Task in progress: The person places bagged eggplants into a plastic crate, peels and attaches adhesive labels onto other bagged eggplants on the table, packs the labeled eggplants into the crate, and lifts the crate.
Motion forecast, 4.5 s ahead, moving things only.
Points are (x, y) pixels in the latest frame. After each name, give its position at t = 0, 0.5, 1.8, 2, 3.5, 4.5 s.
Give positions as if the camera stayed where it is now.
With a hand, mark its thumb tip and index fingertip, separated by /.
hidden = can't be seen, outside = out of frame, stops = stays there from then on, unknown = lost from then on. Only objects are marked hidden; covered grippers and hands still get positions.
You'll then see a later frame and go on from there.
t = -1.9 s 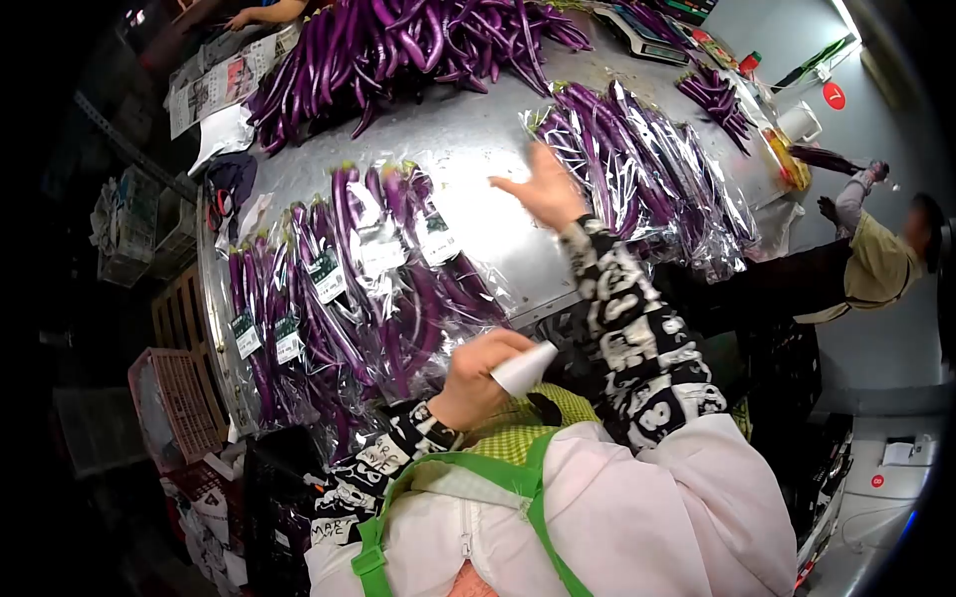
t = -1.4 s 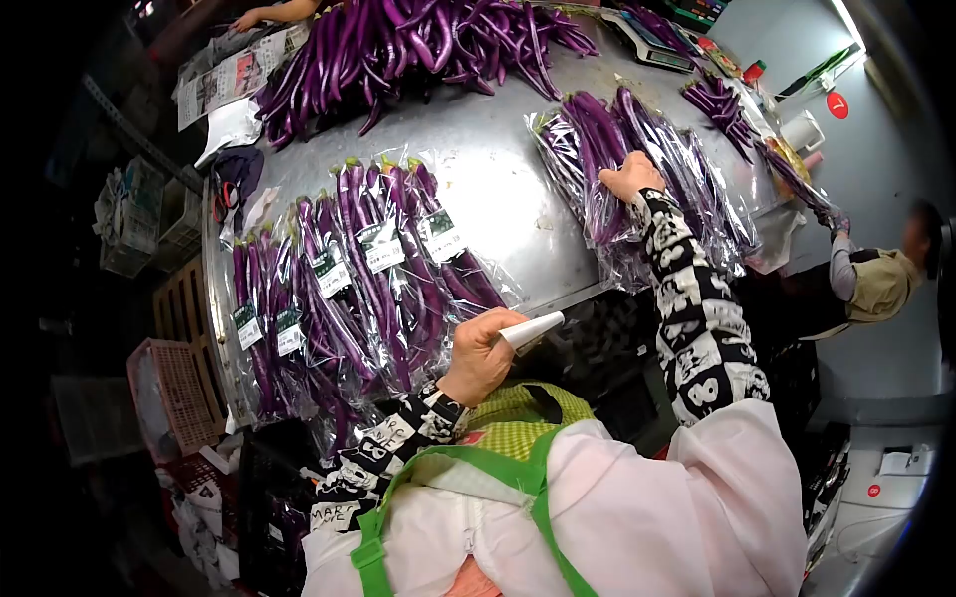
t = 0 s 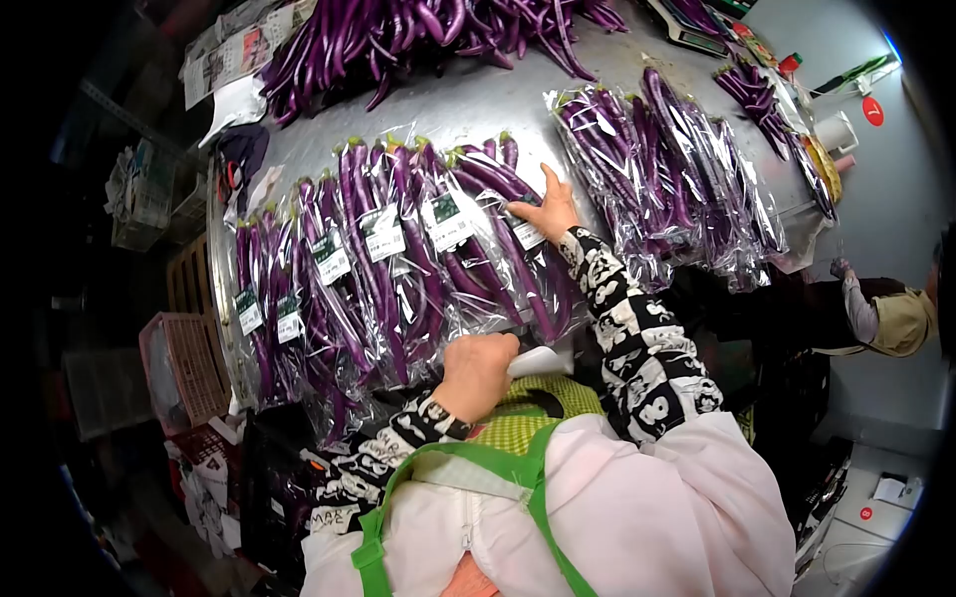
strip of adhesive labels: (538, 361) (577, 407) (543, 343) (533, 318) (531, 367) (571, 392)
bag of eggplants: (518, 231) (473, 205) (369, 240) stops
bag of eggplants: hidden hidden hidden hidden (669, 186) (515, 248)
left hand: (517, 364)/(507, 358) (580, 417)/(584, 404) (536, 327)/(537, 328) (525, 300)/(523, 307) (528, 373)/(529, 362) (550, 385)/(559, 384)
right hand: (511, 206)/(542, 173) (448, 159)/(458, 179) (539, 274)/(555, 243) (556, 299)/(542, 279) (650, 181)/(686, 184) (551, 255)/(566, 249)

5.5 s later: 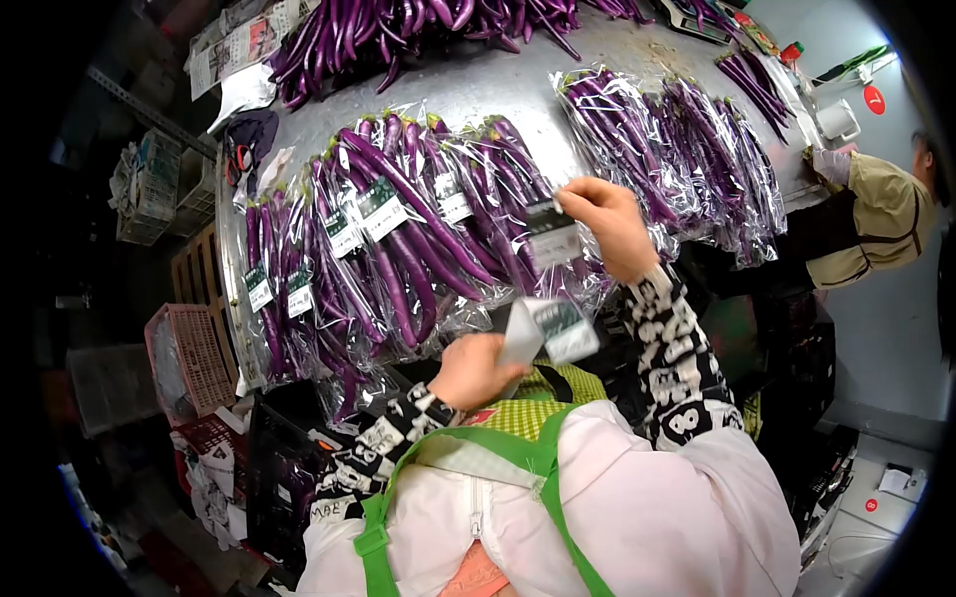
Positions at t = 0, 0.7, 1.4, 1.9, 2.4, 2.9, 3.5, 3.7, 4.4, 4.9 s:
strip of adhesive labels: (547, 331) (698, 338) (689, 245) (660, 237) (651, 267) (677, 178) (677, 178) (677, 178) hidden hidden
bag of eggplants: (537, 193) (537, 193) (537, 193) (537, 193) (537, 193) (537, 193) (537, 193) (537, 192) (578, 171) (388, 196)
bag of eggplants: (515, 209) (515, 209) (515, 209) (515, 209) (515, 209) (515, 209) (512, 213) (448, 227) (470, 235) (271, 435)
bag of eggplants: hidden (629, 149) (629, 149) (648, 135) (585, 168) (594, 170) (572, 162) (572, 162) hidden hidden
left hand: (523, 367)/(512, 354) (604, 304)/(608, 293) (651, 254)/(646, 265) (629, 244)/(628, 258) (563, 196)/(573, 203) (597, 195)/(551, 163) (518, 201)/(500, 189) (435, 225)/(437, 200) (470, 228)/(478, 201) (287, 438)/(260, 399)
right hand: (558, 197)/(554, 199) (599, 303)/(564, 273) (668, 182)/(690, 165) (668, 157)/(673, 143) (619, 184)/(617, 168) (624, 207)/(618, 168) (550, 188)/(553, 181) (525, 206)/(547, 189) (539, 163)/(518, 127) (380, 183)/(382, 138)

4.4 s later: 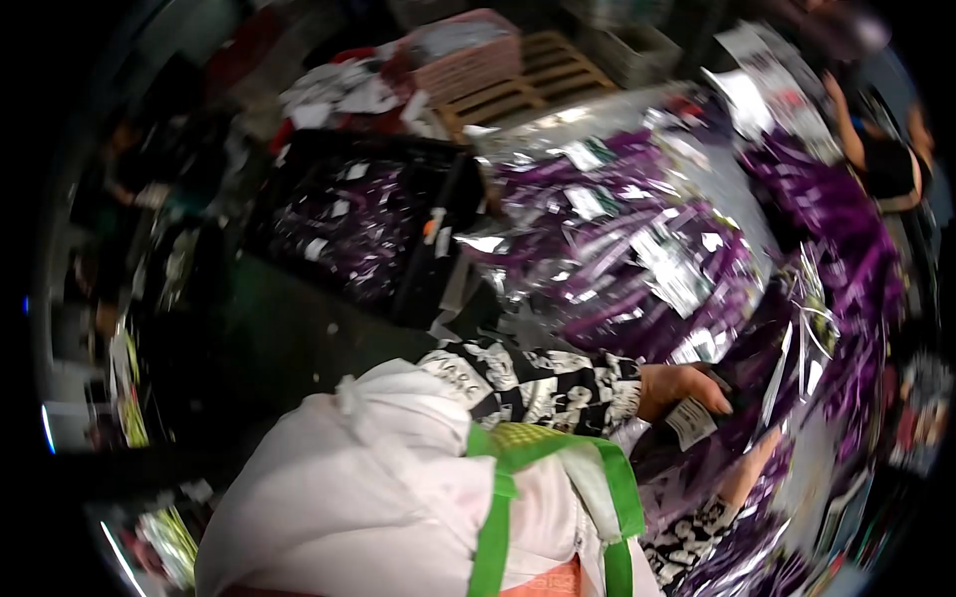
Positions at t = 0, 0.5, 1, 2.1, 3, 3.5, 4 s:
bag of eggplants: (747, 470) (711, 301) (510, 253) (312, 249) (330, 257) stops
bag of eggplants: (710, 403) (530, 220) (299, 160) (320, 149) (345, 178) (346, 164) (346, 164)
left hand: (717, 403)/(727, 399) (534, 243)/(559, 202) (300, 161)/(317, 151) (313, 148)/(332, 151) (357, 167)/(362, 161) (314, 235)/(324, 204) (319, 237)/(334, 208)
right hand: (737, 428)/(765, 407) (706, 282)/(742, 277) (557, 191)/(568, 198) (293, 252)/(293, 265) (306, 216)/(325, 192) (303, 242)/(317, 225) (522, 237)/(554, 239)

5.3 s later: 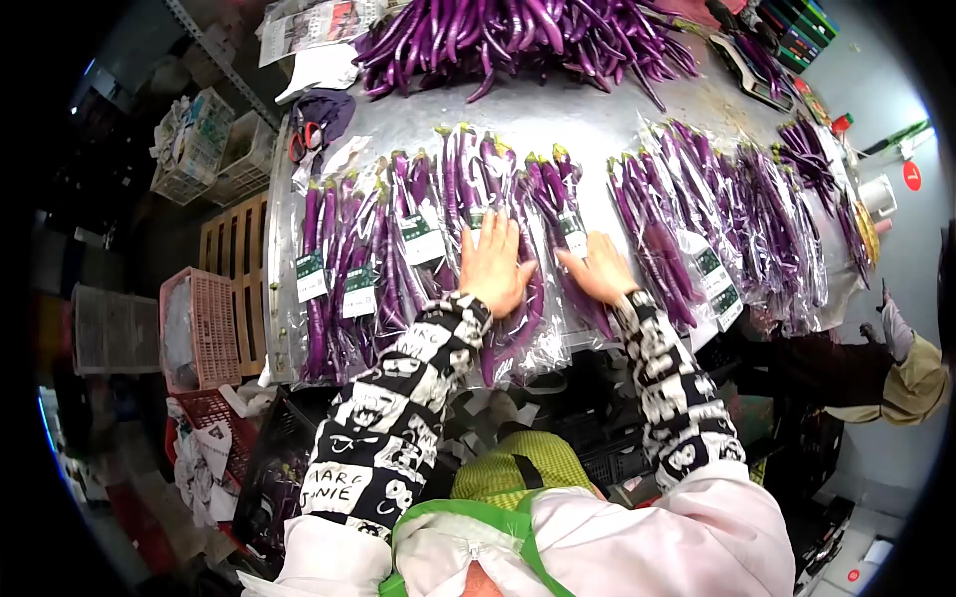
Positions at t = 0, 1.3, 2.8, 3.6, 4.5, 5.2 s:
pair of eggplant bags: (335, 284) (404, 399) (303, 491) (305, 506) (305, 506) hidden
bag of eggplants: (423, 243) hidden (346, 558) (334, 559) hidden hidden
bag of eggplants: (571, 236) (571, 236) (571, 236) (571, 236) (437, 229) (517, 230)
bag of eggplants: hidden (344, 231) (344, 231) (344, 231) (344, 231) (315, 278)
left hand: (528, 255)/(505, 213) (355, 413)/(374, 373) (275, 521)/(260, 501) (336, 582)/(310, 563) (295, 413)/(274, 391) (307, 262)/(304, 260)
right hand: (560, 252)/(588, 238) (411, 330)/(424, 303) (348, 563)/(351, 559) (326, 567)/(340, 576) (411, 266)/(459, 235) (509, 235)/(503, 244)

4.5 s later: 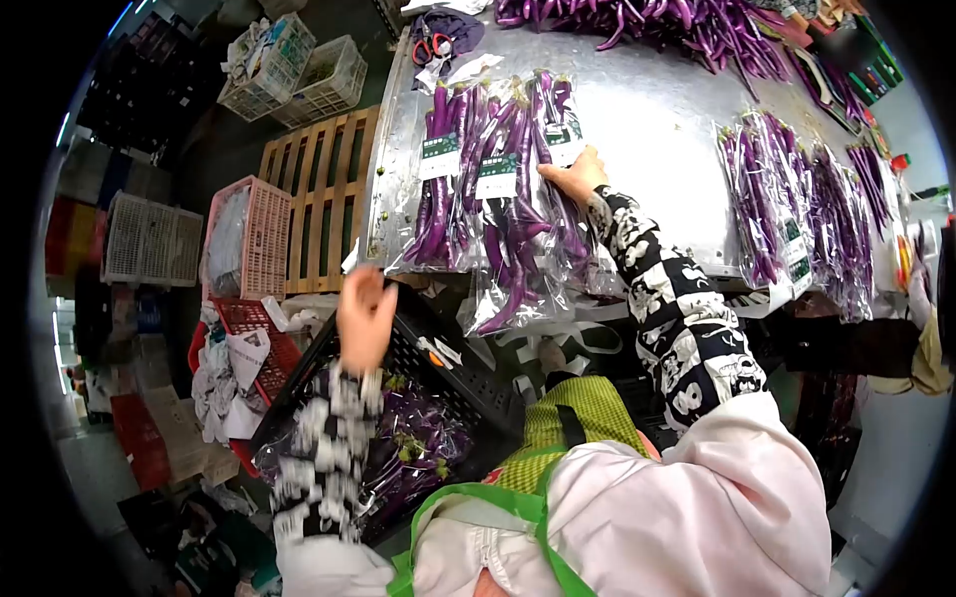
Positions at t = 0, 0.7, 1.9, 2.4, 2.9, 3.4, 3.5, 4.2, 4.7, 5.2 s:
bag of eggplants: (499, 187) (499, 187) (499, 187) (503, 188) (532, 184) (539, 170) (543, 177) (494, 235) (369, 395) (347, 402)
bag of eggplants: (563, 149) (634, 167) (373, 482) stops
bag of eggplants: (439, 164) (437, 164) (322, 455) (317, 441) (312, 437) (315, 439) (324, 425) (305, 437) stops
bag of eggplants: (471, 172) (471, 172) (471, 172) (469, 170) (529, 186) (541, 173) (543, 177) (508, 221) (403, 362) (410, 342)
left hand: (392, 293)/(370, 268) (438, 144)/(430, 144) (336, 488)/(318, 468) (303, 468)/(287, 465) (305, 463)/(298, 458) (285, 451)/(265, 454) (302, 439)/(285, 434) (397, 409)/(386, 398) (377, 430)/(378, 407) (323, 377)/(332, 366)
right hand: (545, 169)/(589, 156) (642, 161)/(630, 171) (396, 415)/(386, 365) (434, 180)/(481, 146) (505, 192)/(531, 159) (545, 184)/(559, 160) (543, 190)/(557, 163) (501, 277)/(511, 260) (381, 419)/(405, 369) (375, 409)/(395, 352)

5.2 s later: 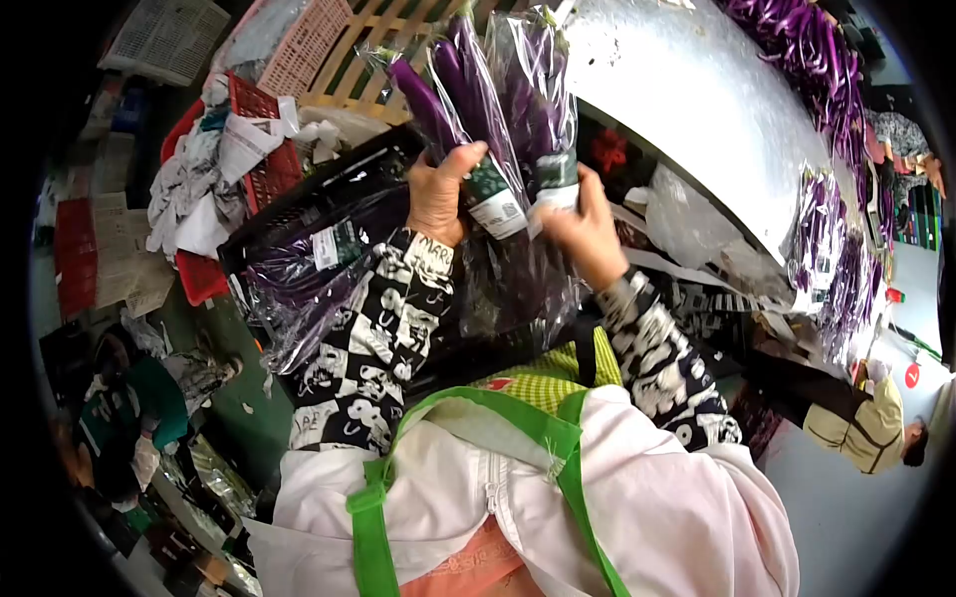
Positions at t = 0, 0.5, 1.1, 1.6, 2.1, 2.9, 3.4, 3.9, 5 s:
black plastic crate: (396, 276) (396, 276) (396, 276) (396, 276) (396, 276) (414, 259) (413, 256) (413, 246) (398, 258)
bag of eggplants: (487, 197) (444, 212) (462, 224) (521, 220) stops
bag of eggplants: (550, 172) (669, 158) (520, 215) hidden hidden hidden hidden hidden hidden
left hand: (480, 149)/(482, 144) (387, 163)/(394, 154) (430, 195)/(415, 173) (516, 192)/(482, 192) (524, 200)/(484, 202) (498, 110)/(500, 91) (521, 122)/(508, 96) (520, 118)/(511, 98) (397, 151)/(317, 90)
right hand: (535, 218)/(565, 167) (633, 174)/(655, 158) (515, 245)/(518, 227) (611, 284)/(610, 270) (537, 191)/(547, 154) (549, 190)/(567, 188) (554, 194)/(571, 191) (556, 194)/(576, 189) (566, 225)/(581, 198)

